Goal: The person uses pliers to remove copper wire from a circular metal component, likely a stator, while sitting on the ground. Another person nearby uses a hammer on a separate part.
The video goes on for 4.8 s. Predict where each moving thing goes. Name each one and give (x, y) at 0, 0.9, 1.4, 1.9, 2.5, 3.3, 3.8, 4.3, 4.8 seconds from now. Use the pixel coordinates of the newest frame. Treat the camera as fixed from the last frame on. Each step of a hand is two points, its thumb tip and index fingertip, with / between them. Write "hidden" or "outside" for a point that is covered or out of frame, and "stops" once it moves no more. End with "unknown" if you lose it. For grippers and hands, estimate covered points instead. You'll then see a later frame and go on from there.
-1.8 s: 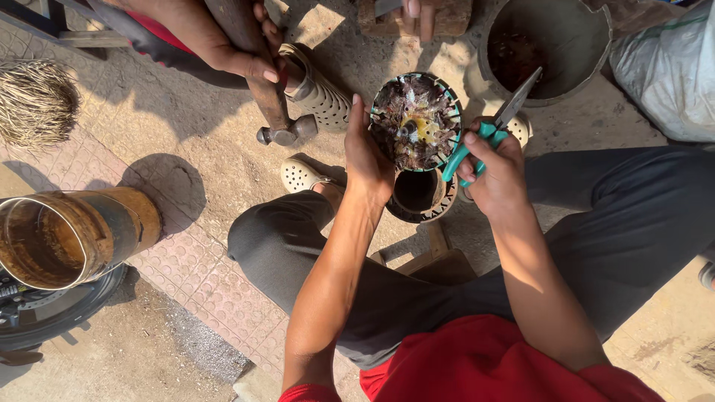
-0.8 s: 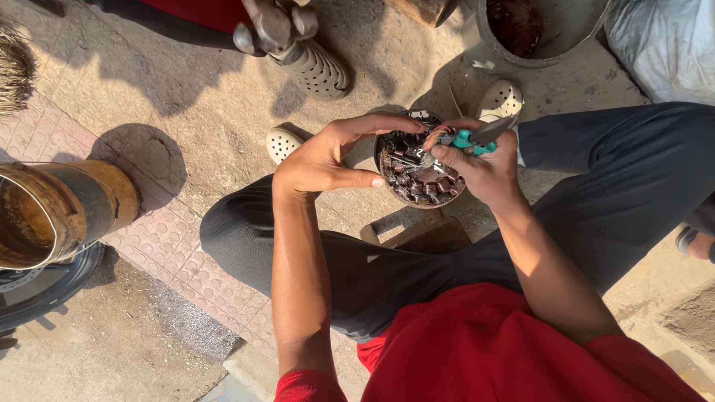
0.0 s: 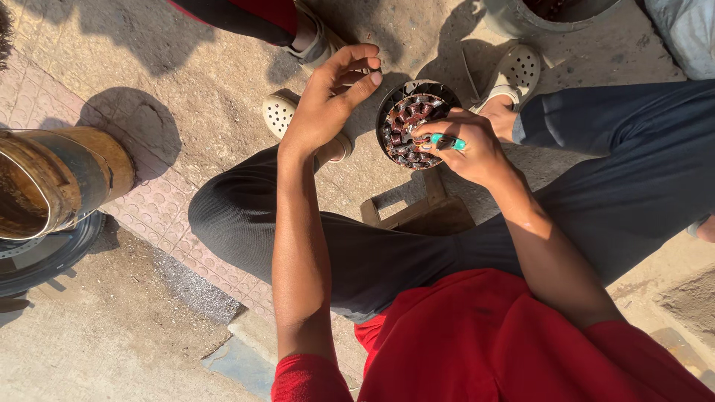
teal-handled pliers: (445, 142) (475, 175) (478, 174) (474, 172) (465, 170) (467, 168) (468, 184) (468, 177) (462, 188)
left hand: (381, 79)/(378, 52) (418, 89)/(396, 81) (420, 85)/(400, 77) (420, 85)/(401, 79) (420, 87)/(402, 79) (421, 84)/(404, 78) (443, 112)/(409, 76) stops
right hand: (427, 148)/(416, 131) (487, 191)/(478, 163) (489, 186)/(479, 162) (481, 189)/(478, 169) (454, 175)/(464, 169) (452, 181)/(468, 167) (463, 200)/(460, 177) (473, 185)/(472, 152) (460, 189)/(454, 188)

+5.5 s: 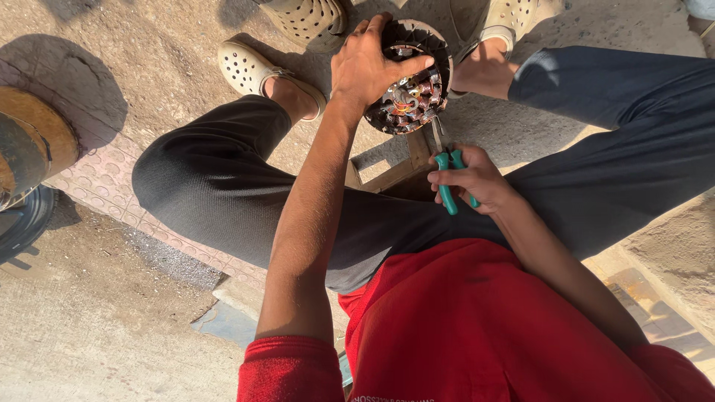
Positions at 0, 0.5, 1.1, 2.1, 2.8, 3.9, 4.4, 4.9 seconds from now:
teal-handled pliers: (444, 160) (471, 132) (468, 155) outside (467, 107) (482, 110) (489, 111) (473, 107)
right hand: (438, 169)/(435, 162) (470, 141)/(478, 113) (470, 163)/(466, 160) outside (477, 129)/(464, 118) (503, 131)/(489, 103) (507, 123)/(495, 101) (483, 126)/(487, 100)

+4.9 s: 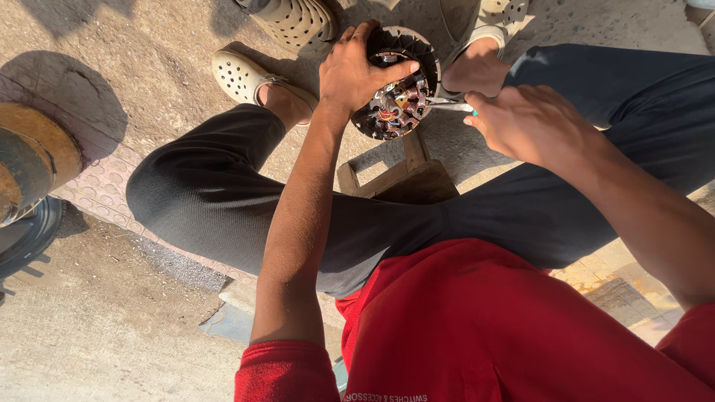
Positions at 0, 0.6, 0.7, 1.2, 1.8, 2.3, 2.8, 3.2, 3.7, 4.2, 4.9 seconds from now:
left hand: (416, 71)/(376, 28) (416, 71)/(372, 24) (414, 74)/(373, 28) (416, 70)/(377, 24) (416, 70)/(378, 25) (422, 68)/(381, 21) (419, 66)/(380, 18) (420, 64)/(380, 19) (420, 62)/(381, 21) (419, 65)/(380, 23) (425, 60)/(384, 18)
right hand: (473, 126)/(476, 100) (469, 123)/(465, 100) (470, 128)/(466, 103) (457, 115)/(469, 102) (438, 119)/(452, 114) (467, 134)/(462, 131) (477, 131)/(462, 102) (486, 124)/(466, 95) (491, 100)/(468, 85) (463, 130)/(451, 128) (464, 131)/(462, 122)

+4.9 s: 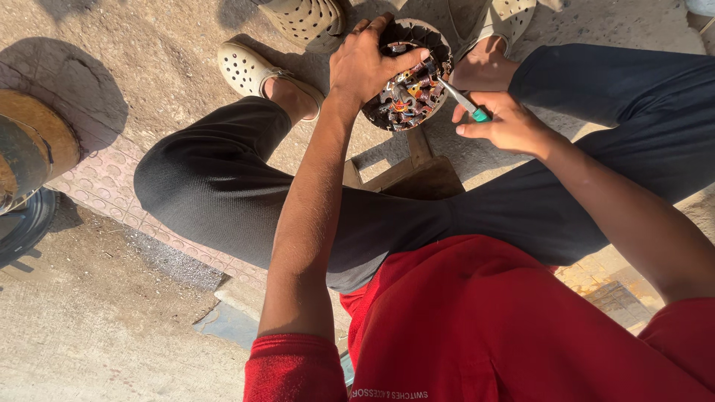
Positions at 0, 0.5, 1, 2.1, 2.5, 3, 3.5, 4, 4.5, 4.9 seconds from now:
round stator with copper windings: (403, 88) (396, 91) (394, 91) (397, 91) (395, 77) (400, 64) (404, 65) (404, 64) (398, 67) (399, 68)
teal-handled pliers: (470, 107) (499, 74) hidden (445, 144) (450, 128) (459, 105) (462, 101) (496, 78) outside (488, 55)
cylindrical metal housing: (409, 67) (409, 67) (409, 67) (409, 67) (400, 58) (403, 44) stops
left hand: (429, 59)/(389, 17) (421, 63)/(384, 23) (415, 65)/(381, 25) (419, 64)/(384, 23) (402, 43)/(361, 18) (401, 30)/(354, 4) (425, 37)/outside (423, 36)/outside (417, 39)/outside (415, 37)/outside
right hand: (465, 131)/(464, 122) (485, 100)/(466, 64) unknown

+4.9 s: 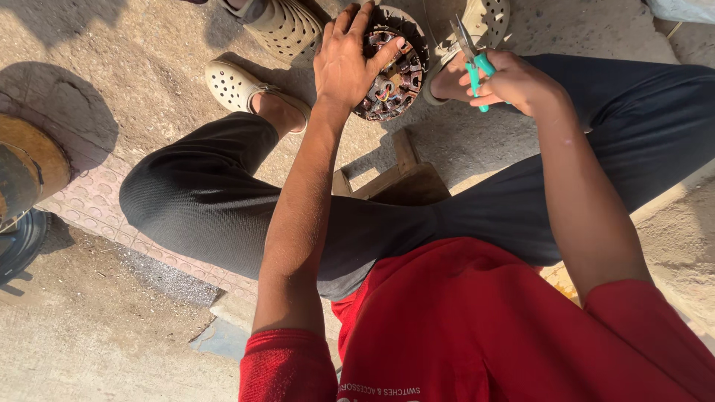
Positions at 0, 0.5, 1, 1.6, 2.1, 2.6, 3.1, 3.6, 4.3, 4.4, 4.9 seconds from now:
teal-handled pliers: (474, 60) (449, 131) (441, 132) (437, 127) (424, 117) (436, 130) (466, 133) (548, 27) (457, 92) (458, 99) (453, 95)
left hand: (401, 46)/(366, 4) (404, 42)/(349, 9) (405, 42)/(351, 10) (401, 34)/(343, 7) (403, 33)/(343, 7) (408, 32)/(349, 10) (408, 36)/(354, 14) (403, 40)/(343, 11) (403, 38)/(344, 13) (403, 39)/(343, 14) (405, 48)/(349, 10)
right hand: (480, 89)/(464, 69) (462, 158)/(446, 134) (452, 155)/(442, 131) (455, 144)/(447, 113) (411, 121)/(420, 105) (425, 128)/(425, 158) (483, 122)/(481, 165) (520, 73)/(507, 27) (463, 115)/(449, 89) (463, 119)/(455, 100) (481, 104)/(467, 84)

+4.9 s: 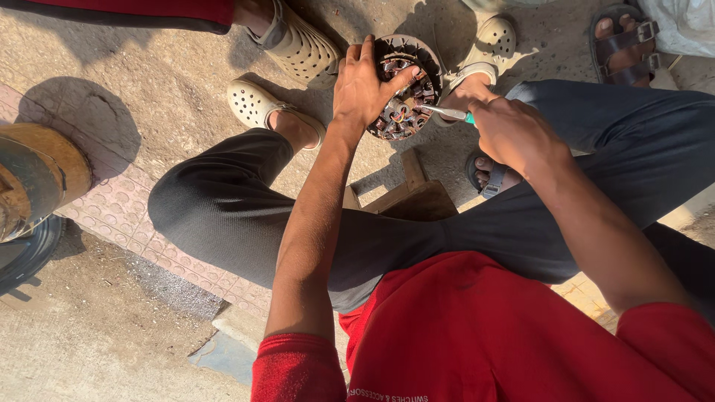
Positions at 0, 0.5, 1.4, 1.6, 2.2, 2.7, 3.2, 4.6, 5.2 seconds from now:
teal-handled pliers: (463, 116) (456, 120) (436, 143) (484, 111) (495, 71) (459, 121) (438, 126) (430, 124) (440, 130)
left hand: (417, 72)/(364, 36) (417, 77)/(369, 34) (420, 77)/(374, 35) (419, 78)/(374, 36) (410, 77)/(367, 37) (420, 87)/(387, 43) (410, 78)/(386, 54) (417, 84)/(383, 48) (416, 88)/(383, 50)
right hand: (490, 125)/(476, 106) (464, 129)/(459, 110) (451, 164)/(451, 136) (465, 142)/(459, 127) (476, 92)/(465, 79) (480, 135)/(463, 115) (458, 133)/(450, 131) (432, 133)/(439, 136) (445, 141)/(439, 146)

